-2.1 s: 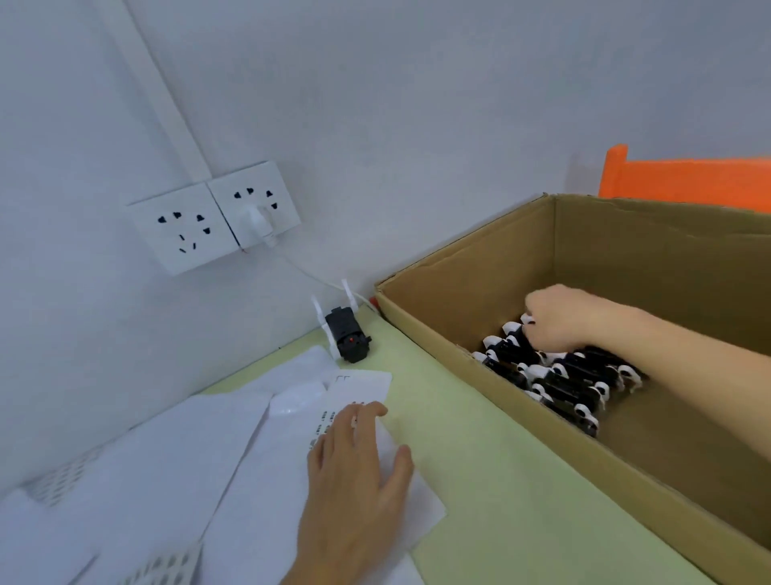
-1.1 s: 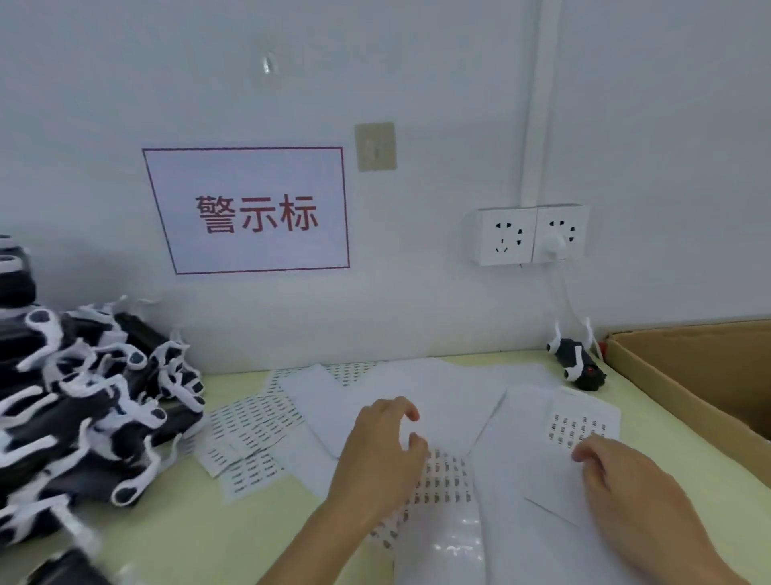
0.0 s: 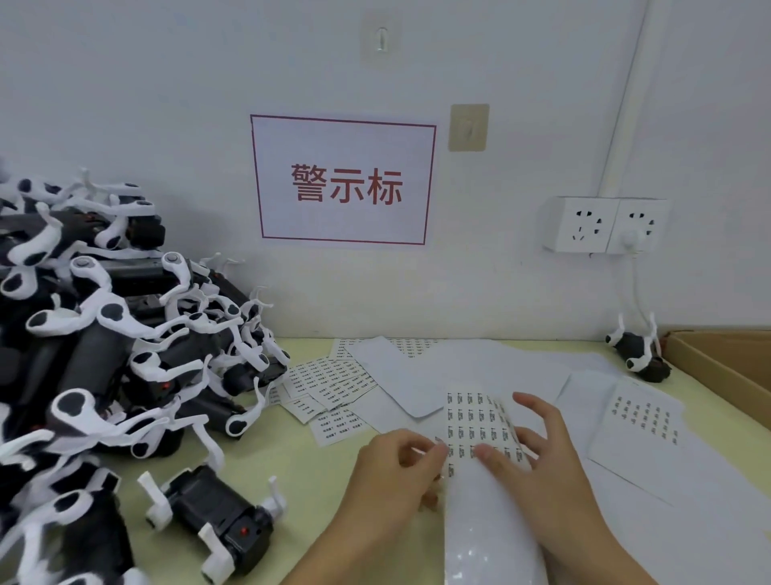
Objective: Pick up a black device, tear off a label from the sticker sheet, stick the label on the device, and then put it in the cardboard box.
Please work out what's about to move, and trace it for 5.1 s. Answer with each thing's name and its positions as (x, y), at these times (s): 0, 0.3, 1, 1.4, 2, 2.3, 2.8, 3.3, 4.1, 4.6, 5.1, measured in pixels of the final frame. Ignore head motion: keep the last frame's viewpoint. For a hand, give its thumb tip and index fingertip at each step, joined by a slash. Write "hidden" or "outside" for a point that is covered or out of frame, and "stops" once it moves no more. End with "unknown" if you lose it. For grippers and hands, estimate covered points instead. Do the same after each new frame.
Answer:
long white sticker sheet: (488, 489) (460, 486) (468, 493) (473, 492) (484, 491) (481, 490) (475, 493) (474, 497) (473, 494) (491, 507) (480, 517)
small white warning label: hidden hidden hidden (426, 453) (443, 458) (446, 455) (444, 461) (444, 466) (427, 451) (412, 441) (422, 450)
left hand: (442, 446)/(443, 452) (411, 450)/(422, 461) (421, 442)/(433, 464) (429, 450)/(436, 475) (436, 451)/(435, 457) (445, 465)/(452, 462) (445, 465)/(450, 462) (440, 469)/(451, 471) (420, 448)/(429, 460) (408, 441)/(415, 442) (415, 451)/(426, 440)
right hand: (469, 449)/(506, 396) (456, 447)/(495, 398) (442, 483)/(433, 467) (444, 477)/(436, 461) (453, 476)/(448, 466) (449, 471)/(449, 463) (449, 472)/(449, 457) (448, 473)/(448, 465) (447, 468)/(453, 464) (468, 461)/(511, 412) (466, 465)/(452, 469)

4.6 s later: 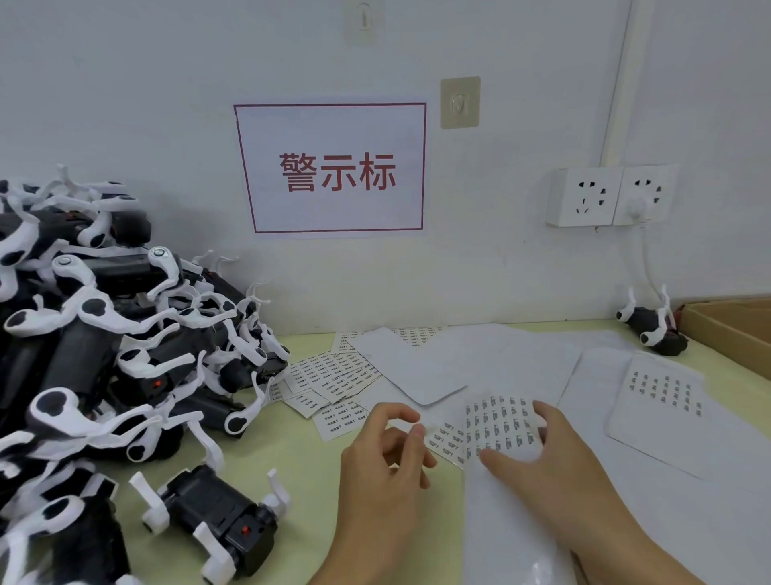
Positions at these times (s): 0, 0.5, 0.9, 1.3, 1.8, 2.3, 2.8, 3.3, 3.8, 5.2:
black robot dog toy with white legs: (217, 516) (217, 516) (217, 516) (217, 516) (217, 516) (217, 516) (217, 516) (217, 516) (217, 516) (339, 416)
small white warning label: (420, 427) (431, 436) (438, 433) (458, 443) (463, 442) (460, 450) (458, 457) (459, 458) (470, 444) hidden
left hand: (416, 428)/(423, 428) (424, 438)/(435, 425) (435, 434)/(438, 425) (458, 442)/(444, 430) (461, 450)/(466, 444) (458, 457)/(466, 453) (447, 454)/(453, 465) (449, 457)/(454, 467) (441, 451)/(449, 444) (320, 388)/(320, 385)
right hand: (481, 445)/(523, 393) (479, 450)/(464, 453) (467, 445)/(461, 483) (468, 431)/(455, 465) (464, 438)/(455, 450) (457, 453)/(447, 461) (453, 454)/(439, 431) (459, 462)/(465, 476) (473, 454)/(475, 468) (453, 460)/(455, 437)

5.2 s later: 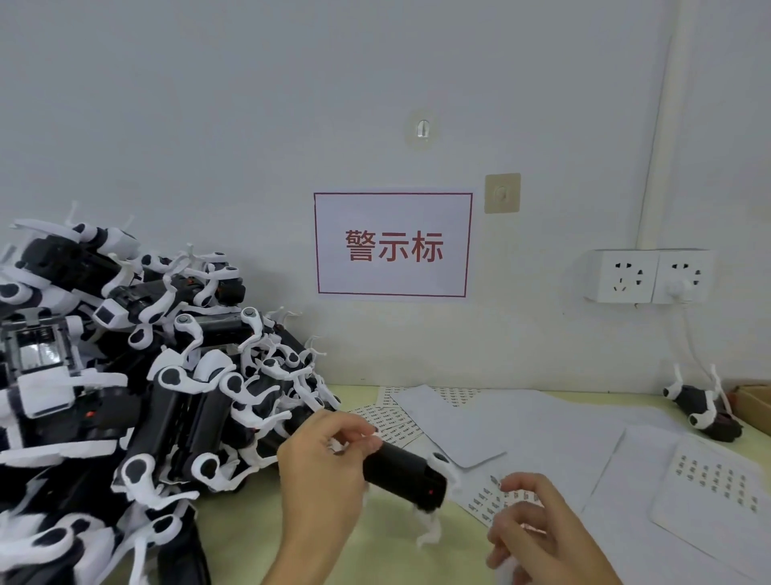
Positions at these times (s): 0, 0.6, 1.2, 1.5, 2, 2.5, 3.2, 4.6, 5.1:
black robot dog toy with white legs: (395, 470) (473, 468) (452, 486) (484, 478) (483, 479) (462, 492) (414, 461) (444, 474) (429, 465)
small white warning label: hidden (547, 469) (540, 463) (547, 468) (558, 462) (544, 463) (531, 462) (533, 463) (444, 416)
left hand: (375, 442)/(378, 441) (435, 483)/(440, 475) (464, 508)/(430, 458) (457, 499)/(444, 452) (449, 498)/(443, 466) (460, 504)/(458, 486) (416, 474)/(409, 439) (451, 469)/(454, 419) (436, 455)/(441, 412)
right hand: (492, 525)/(494, 502) (511, 494)/(539, 479) (501, 503)/(530, 474) (534, 482)/(542, 482) (542, 475)/(555, 472) (518, 482)/(539, 474) (525, 493)/(528, 475) (527, 482)/(529, 482) (443, 412)/(448, 418)

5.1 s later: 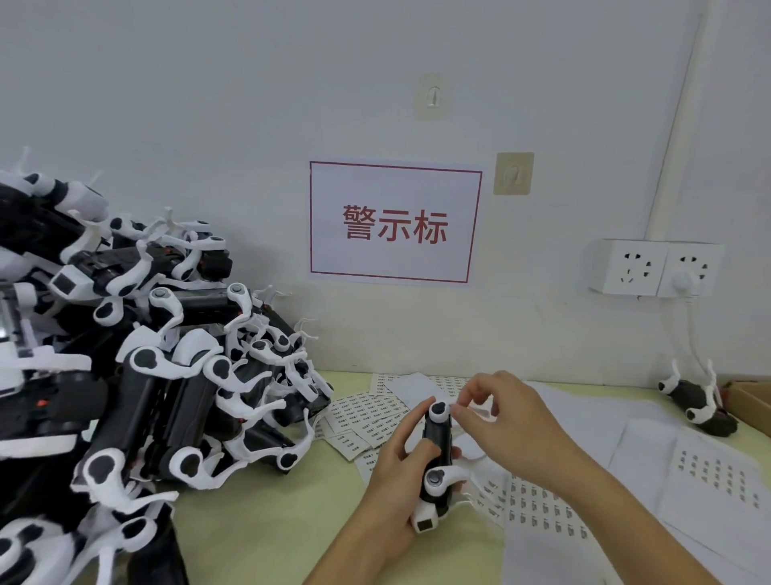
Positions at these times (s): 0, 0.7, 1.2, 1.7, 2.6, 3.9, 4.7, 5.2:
small white warning label: (452, 408) (455, 441) hidden hidden hidden hidden hidden (450, 438)
left hand: (440, 449)/(447, 403) (456, 459)/(448, 399) (457, 460)/(449, 401) (458, 459)/(447, 402) (455, 461)/(448, 405) (450, 445)/(451, 407) stops
right hand: (450, 404)/(457, 410) (454, 424)/(460, 435) (450, 419)/(448, 425) (453, 420)/(451, 430) (453, 418)/(448, 425) (449, 419)/(444, 424) (448, 413)/(446, 415) (454, 416)/(461, 412)

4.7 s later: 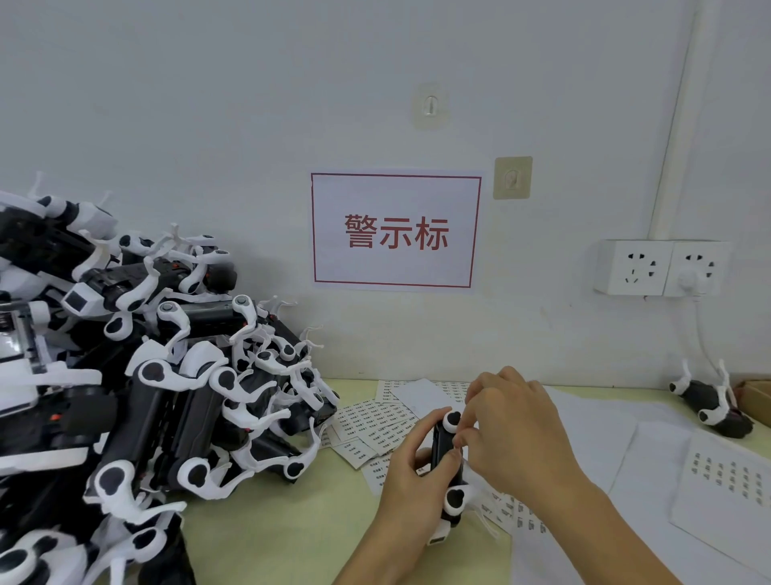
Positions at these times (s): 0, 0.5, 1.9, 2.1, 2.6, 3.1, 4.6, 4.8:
black robot dog toy with white legs: (447, 470) (446, 470) (443, 477) (442, 478) (443, 478) (444, 478) (434, 422) (437, 428)
small white warning label: hidden (455, 444) (448, 449) (446, 448) hidden hidden (450, 419) (455, 432)
left hand: (457, 450)/(460, 412) (456, 456)/(454, 411) (460, 467)/(457, 420) (457, 457)/(456, 420) (452, 448)/(450, 419) (453, 451)/(453, 419) (403, 425)/(389, 398) (404, 426)/(392, 391)
right hand: (453, 419)/(451, 421) (460, 422)/(466, 418) (450, 437)/(436, 428) (444, 445)/(436, 428) (447, 441)/(435, 426) (447, 438)/(438, 428) (494, 416)/(464, 407) (472, 422)/(455, 425)

